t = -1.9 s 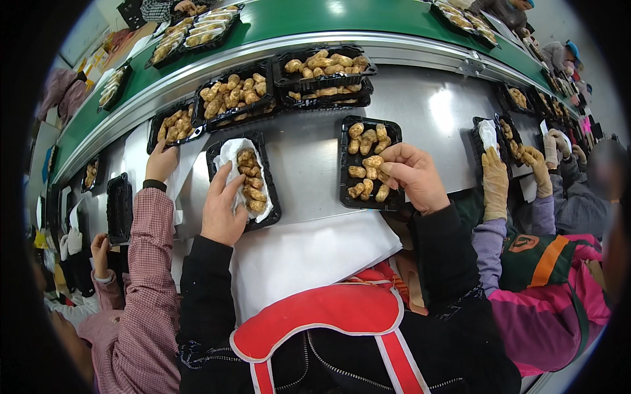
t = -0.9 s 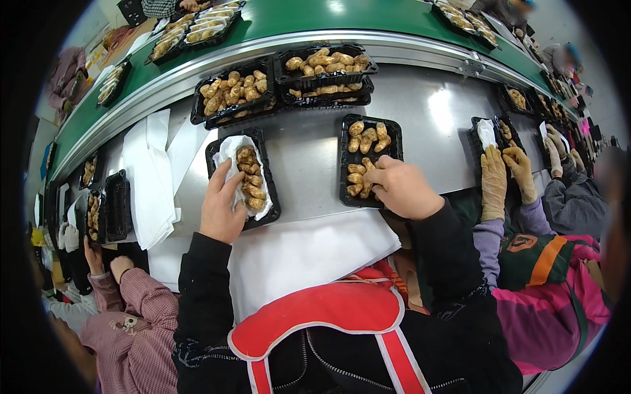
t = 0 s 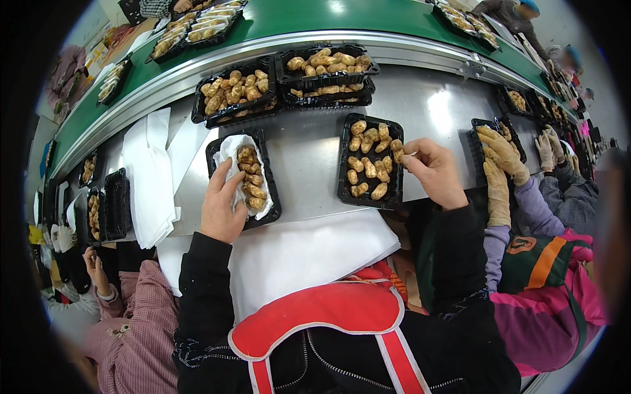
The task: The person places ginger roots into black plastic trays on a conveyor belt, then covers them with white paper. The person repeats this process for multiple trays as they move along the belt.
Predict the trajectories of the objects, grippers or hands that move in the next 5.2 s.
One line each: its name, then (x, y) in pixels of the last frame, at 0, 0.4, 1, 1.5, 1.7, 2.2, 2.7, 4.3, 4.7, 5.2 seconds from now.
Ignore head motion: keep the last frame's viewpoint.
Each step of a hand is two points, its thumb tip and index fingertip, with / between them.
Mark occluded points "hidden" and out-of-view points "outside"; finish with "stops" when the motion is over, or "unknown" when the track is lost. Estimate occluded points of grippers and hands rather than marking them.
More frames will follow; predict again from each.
knobby ginger root: (397, 151) (400, 151) (387, 151) (373, 170) (334, 168) (251, 188) hidden hidden hidden (243, 173)
crumpled white paper liner: (235, 167) (235, 167) (235, 167) (235, 167) (235, 167) (235, 167) (235, 167) (231, 158) (233, 152) (237, 158)
right hand: (405, 158)/(404, 156) (403, 157)/(403, 156) (390, 154)/(386, 150) (379, 173)/(381, 167) (338, 172)/(344, 169) (256, 189)/(260, 186) (265, 204)/(266, 202) (244, 175)/(242, 172) (244, 187)/(243, 182) (309, 162)/(306, 154)

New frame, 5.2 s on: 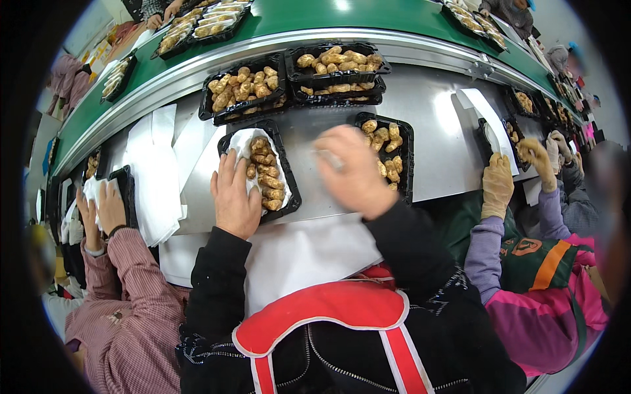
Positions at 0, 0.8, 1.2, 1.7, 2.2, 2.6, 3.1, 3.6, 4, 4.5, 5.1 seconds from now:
small ginger root: hidden (415, 147) (422, 156) (412, 154) (411, 157) hidden hidden hidden hidden (401, 162) (407, 151)
right hand: (318, 160)/(316, 152) (417, 148)/(410, 133) (423, 154)/(427, 155) (413, 155)/(413, 151) (412, 157)/(409, 151) (405, 172)/(400, 158) (407, 166)/(403, 155) (408, 168)/(402, 159) (406, 168)/(401, 162) (414, 165)/(401, 152) (415, 150)/(408, 146)

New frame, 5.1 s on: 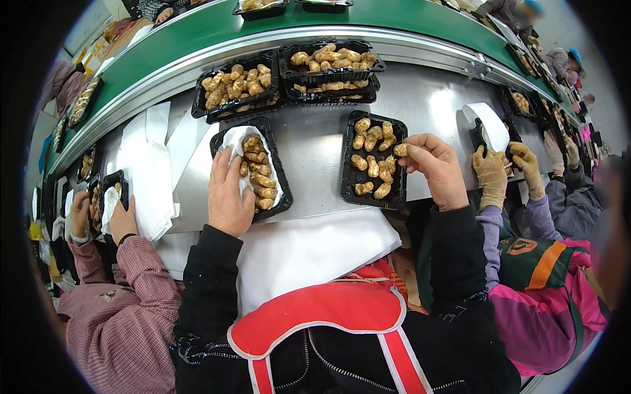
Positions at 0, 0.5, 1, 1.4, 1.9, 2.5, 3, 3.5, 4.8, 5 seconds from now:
small ginger root: (401, 150) (362, 178) stops
right hand: (409, 149)/(402, 145) (397, 160)/(391, 150) (396, 164)/(393, 159) (410, 150)/(402, 149) (409, 159)/(402, 147) (410, 166)/(401, 151) (406, 159)/(402, 149) (393, 156)/(391, 152) (392, 190)/(386, 164) (388, 183)/(384, 164)

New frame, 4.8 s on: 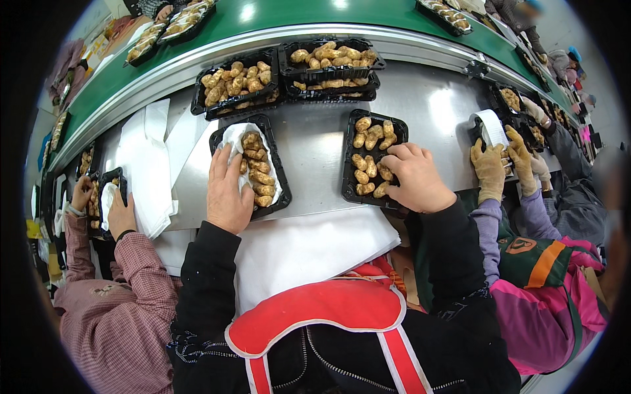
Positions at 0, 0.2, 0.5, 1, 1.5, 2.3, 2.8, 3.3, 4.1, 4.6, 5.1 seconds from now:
small ginger root: (362, 177) (362, 177) (360, 176) (406, 135) (428, 131) (409, 135) (280, 171) (249, 176) hidden hidden hidden
crumpled white paper liner: (238, 151) (238, 151) (238, 151) (238, 151) (238, 151) (238, 151) (238, 151) (236, 147) (228, 149) (227, 163) (226, 165)
right hand: (391, 188)/(386, 162) (387, 180)/(383, 162) (367, 177)/(367, 172) (408, 139)/(407, 132) (429, 133)/(427, 123) (409, 139)/(409, 130) (284, 176)/(281, 167) (255, 179)/(250, 177) (250, 160)/(237, 139) (249, 168)/(238, 150) (243, 165)/(235, 148)

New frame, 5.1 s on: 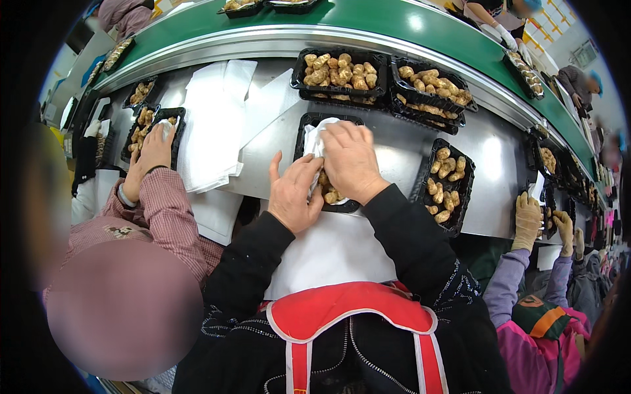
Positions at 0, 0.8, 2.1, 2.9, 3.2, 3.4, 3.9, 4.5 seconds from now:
left hand: (314, 188)/(320, 159) (314, 184)/(301, 157) (297, 172)/(302, 158) (304, 175)/(315, 163) (306, 178)/(315, 164) (311, 182)/(315, 165) (315, 180)/(321, 166) (302, 184)/(302, 162)
right hand: (326, 152)/(324, 134) (333, 149)/(322, 126) (326, 134)/(321, 132) (323, 152)/(317, 135) (325, 154)/(320, 132) (329, 149)/(322, 127) (330, 156)/(329, 144) (307, 156)/(310, 132)

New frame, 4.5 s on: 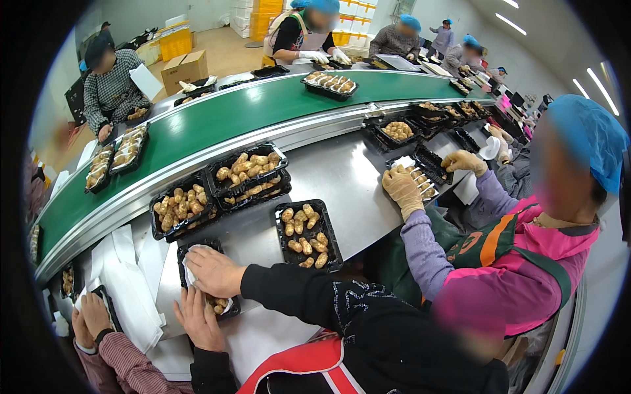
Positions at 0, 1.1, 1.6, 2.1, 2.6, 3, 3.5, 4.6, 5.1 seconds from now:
crumpled white paper liner: (192, 275) (184, 261) stops
left hand: (208, 306)/(198, 289) (201, 295)/(196, 285) (192, 281)/(186, 261) (201, 281)/(196, 254) (198, 282)/(194, 256) (198, 286)/(200, 266) (211, 302)/(215, 283) (226, 302)/(230, 284) (254, 316)/(259, 300)
right hand: (198, 283)/(189, 263) (337, 266)/(335, 264) (359, 208)/(359, 202) (398, 179)/(396, 174) (393, 179)/(390, 171) (390, 179)/(388, 170) (394, 173)/(389, 165) (389, 181)/(394, 163) (356, 266)/(350, 268)

